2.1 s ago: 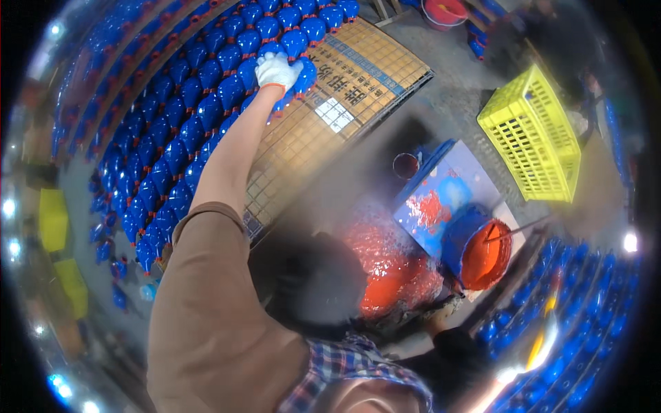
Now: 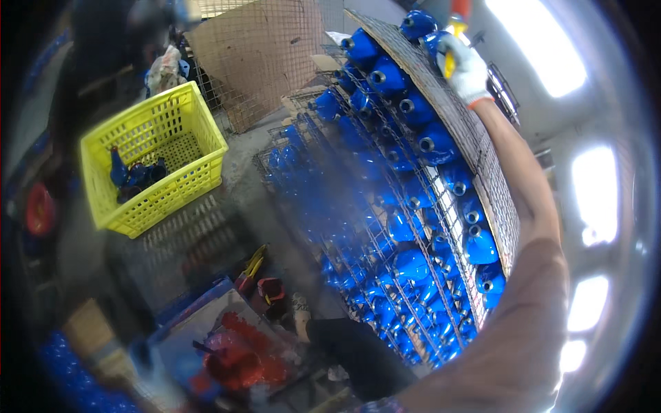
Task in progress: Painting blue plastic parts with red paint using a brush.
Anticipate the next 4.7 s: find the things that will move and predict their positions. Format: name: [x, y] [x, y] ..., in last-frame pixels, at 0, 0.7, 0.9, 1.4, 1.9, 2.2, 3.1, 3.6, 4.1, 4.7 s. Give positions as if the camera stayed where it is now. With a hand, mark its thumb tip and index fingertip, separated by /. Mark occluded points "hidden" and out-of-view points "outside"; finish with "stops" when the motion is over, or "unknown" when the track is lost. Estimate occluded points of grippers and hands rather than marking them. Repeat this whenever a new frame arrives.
yellow-handled paintbrush: [455, 31] [538, 205] [538, 129] [456, 62] [531, 154] [516, 215] outside outside [322, 385] [294, 393]
glossy blue valve housing: [416, 25] [424, 29] [410, 32] [416, 43] [178, 209] [142, 326] outside outside outside outside
glossy blue valve housing: [438, 46] [438, 46] [438, 46] [450, 65] [505, 161] [492, 205] hidden hidden hidden hidden
left hand: [153, 354]/[139, 345] [414, 22]/[401, 1] [407, 25]/[394, 10] [411, 23]/[399, 25] [120, 264]/[134, 236] [124, 356]/[129, 341] outside outside outside outside
right hand: [442, 43]/[438, 45] [516, 230]/[526, 220] [512, 155]/[520, 140] [455, 80]/[448, 71] [500, 177]/[498, 169] [499, 207]/[500, 202] outside outside [335, 383]/[321, 379] [294, 393]/[286, 391]

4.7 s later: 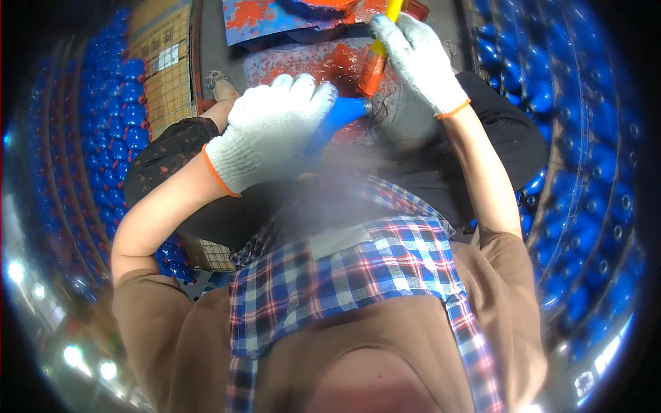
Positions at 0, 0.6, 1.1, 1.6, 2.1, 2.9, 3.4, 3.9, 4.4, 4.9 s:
yellow-handled paintbrush: [380, 43] [411, 59] [420, 84] [400, 62] [449, 55] [414, 101] [478, 72] [456, 101] [434, 74] [478, 66]
glossy blue valve housing: [320, 119] [325, 118] [314, 128] [284, 97] [299, 99] [306, 95] [308, 106] [304, 99] [307, 103] [292, 87]
left hand: [312, 138]/[324, 92] [323, 155]/[328, 98] [307, 131]/[323, 109] [315, 96]/[346, 85] [294, 136]/[306, 64] [314, 122]/[310, 75] [314, 145]/[307, 61] [314, 133]/[308, 65] [324, 133]/[319, 76] [251, 67]/[296, 57]
right hand: [381, 44]/[374, 22] [397, 65]/[393, 53] [423, 95]/[418, 78] [409, 84]/[408, 66] [455, 52]/[450, 41] [398, 109]/[405, 88] [505, 91]/[492, 61] [460, 109]/[466, 80] [428, 83]/[422, 60] [484, 72]/[482, 49]

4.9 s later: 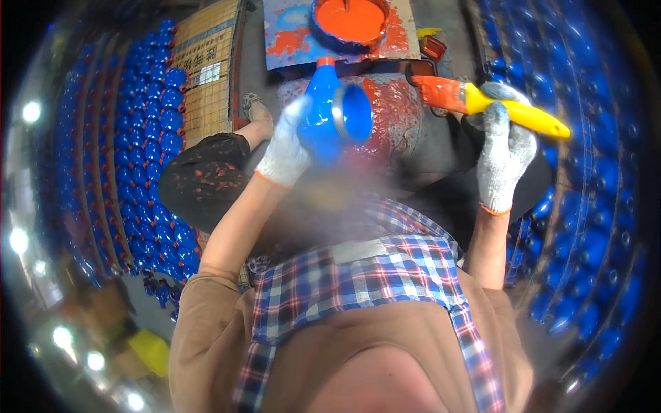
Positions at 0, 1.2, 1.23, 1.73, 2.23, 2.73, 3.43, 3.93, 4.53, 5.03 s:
yellow-handled paintbrush: [485, 102] [415, 48] [416, 49] [439, 46] [419, 48] [462, 71] [442, 89] [404, 102] [444, 34] [422, 49]
glossy blue valve housing: [333, 116] [301, 106] [304, 106] [355, 103] [366, 112] [361, 107] [333, 69] stops
left hand: [301, 94]/[336, 89] [293, 102]/[305, 81] [303, 112]/[302, 81] [345, 147]/[366, 151] [356, 153]/[375, 156] [344, 125]/[365, 116] [346, 98]/[313, 36] [303, 38]/[325, 36] [335, 73]/[316, 48] [351, 81]/[312, 47]
right hand: [490, 108]/[489, 88] [405, 50]/[413, 45] [405, 52]/[413, 46] [453, 31]/[437, 39] [425, 31]/[418, 28] [458, 67]/[453, 48] [433, 94]/[439, 73] [393, 133]/[394, 112] [451, 29]/[444, 18] [410, 51]/[407, 36]

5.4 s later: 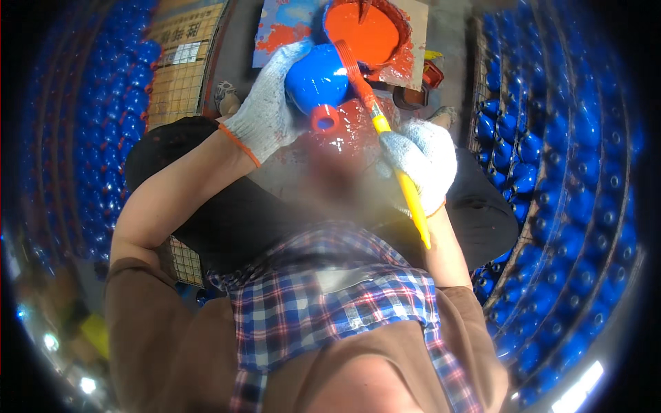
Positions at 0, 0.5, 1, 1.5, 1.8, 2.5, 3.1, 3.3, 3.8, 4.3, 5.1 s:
yellow-handled paintbrush: [385, 134] [453, 131] [401, 72] [428, 103] [436, 123] [430, 116] [467, 135] [469, 126] [450, 74] [298, 1] [340, 26]
glossy blue valve housing: [320, 83] [323, 85] [346, 129] [344, 125] [332, 143] [323, 117] [344, 107] [330, 86] [169, 5] [180, 49] [213, 34]
left hand: [303, 39]/[327, 51] [300, 42]/[342, 65] [335, 143]/[356, 99] [341, 152]/[344, 103] [350, 128]/[354, 120] [342, 110]/[374, 110] [342, 170]/[345, 56] [345, 146]/[330, 31] [128, 8]/outside [144, 37]/[195, 6] [219, 24]/[204, 29]
right hand: [372, 162]/[377, 141] [454, 136]/[451, 125] [400, 68]/[401, 56] [418, 104]/[416, 97] [436, 129]/[436, 114] [435, 135]/[439, 119] [467, 148]/[477, 133] [469, 137]/[482, 121] [443, 90]/[448, 73] [307, 27]/[301, 0] [349, 35]/[348, 24]

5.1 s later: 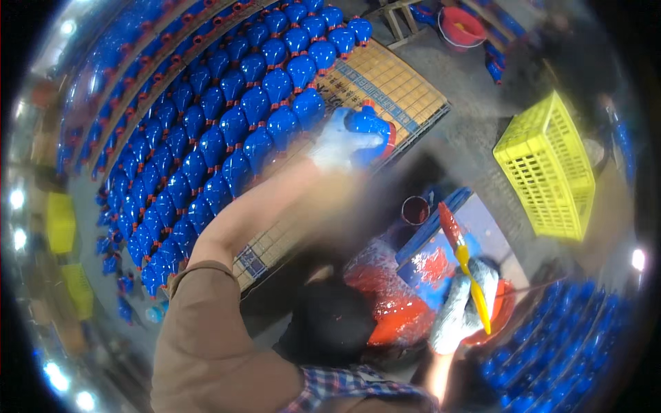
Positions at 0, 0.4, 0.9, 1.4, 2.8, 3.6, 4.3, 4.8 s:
yellow-handled paintbrush: [465, 263] [458, 259] [445, 248] [559, 402] hidden outside outside outside
glossy blue valve housing: [367, 134] [337, 86] [324, 88] hidden hidden hidden hidden hidden
left hand: [381, 137]/[359, 114] [344, 94]/[329, 76] [341, 90]/[325, 76] [310, 176]/[311, 157] unknown
right hand: [465, 276]/[470, 266] [455, 273]/[462, 262] [436, 277]/[442, 261] [539, 402]/[554, 396] unknown

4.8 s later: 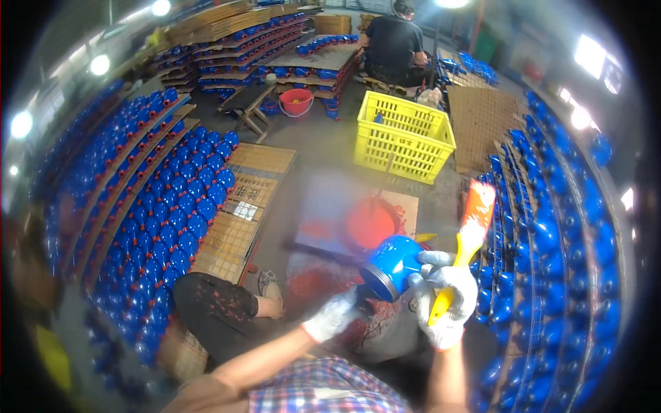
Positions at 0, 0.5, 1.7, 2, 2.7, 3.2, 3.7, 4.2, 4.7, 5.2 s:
yellow-handled paintbrush: [465, 251] [412, 299] [403, 255] [408, 282] [403, 296] [413, 294] [427, 287] [403, 302] [399, 301] [423, 304]
glossy blue valve housing: [395, 266] [347, 277] [346, 306] [350, 305] [342, 304] [352, 300] [358, 301] [351, 301] [338, 312] [344, 311]
left hand: [370, 310]/[375, 296] [329, 254]/[361, 254] [332, 314]/[350, 290] [334, 320]/[352, 290] [320, 284]/[348, 296] [314, 281]/[370, 291] [348, 319]/[353, 290] [340, 325]/[345, 290] [315, 291]/[346, 304] [311, 313]/[355, 302]
right hand: [418, 281]/[434, 277] [396, 310]/[400, 304] [392, 268]/[396, 264] [397, 286]/[397, 281] [404, 303]/[406, 299] [417, 304]/[422, 296] [428, 286]/[429, 280] [394, 302]/[396, 296] [402, 311]/[405, 304] [429, 309]/[435, 303]

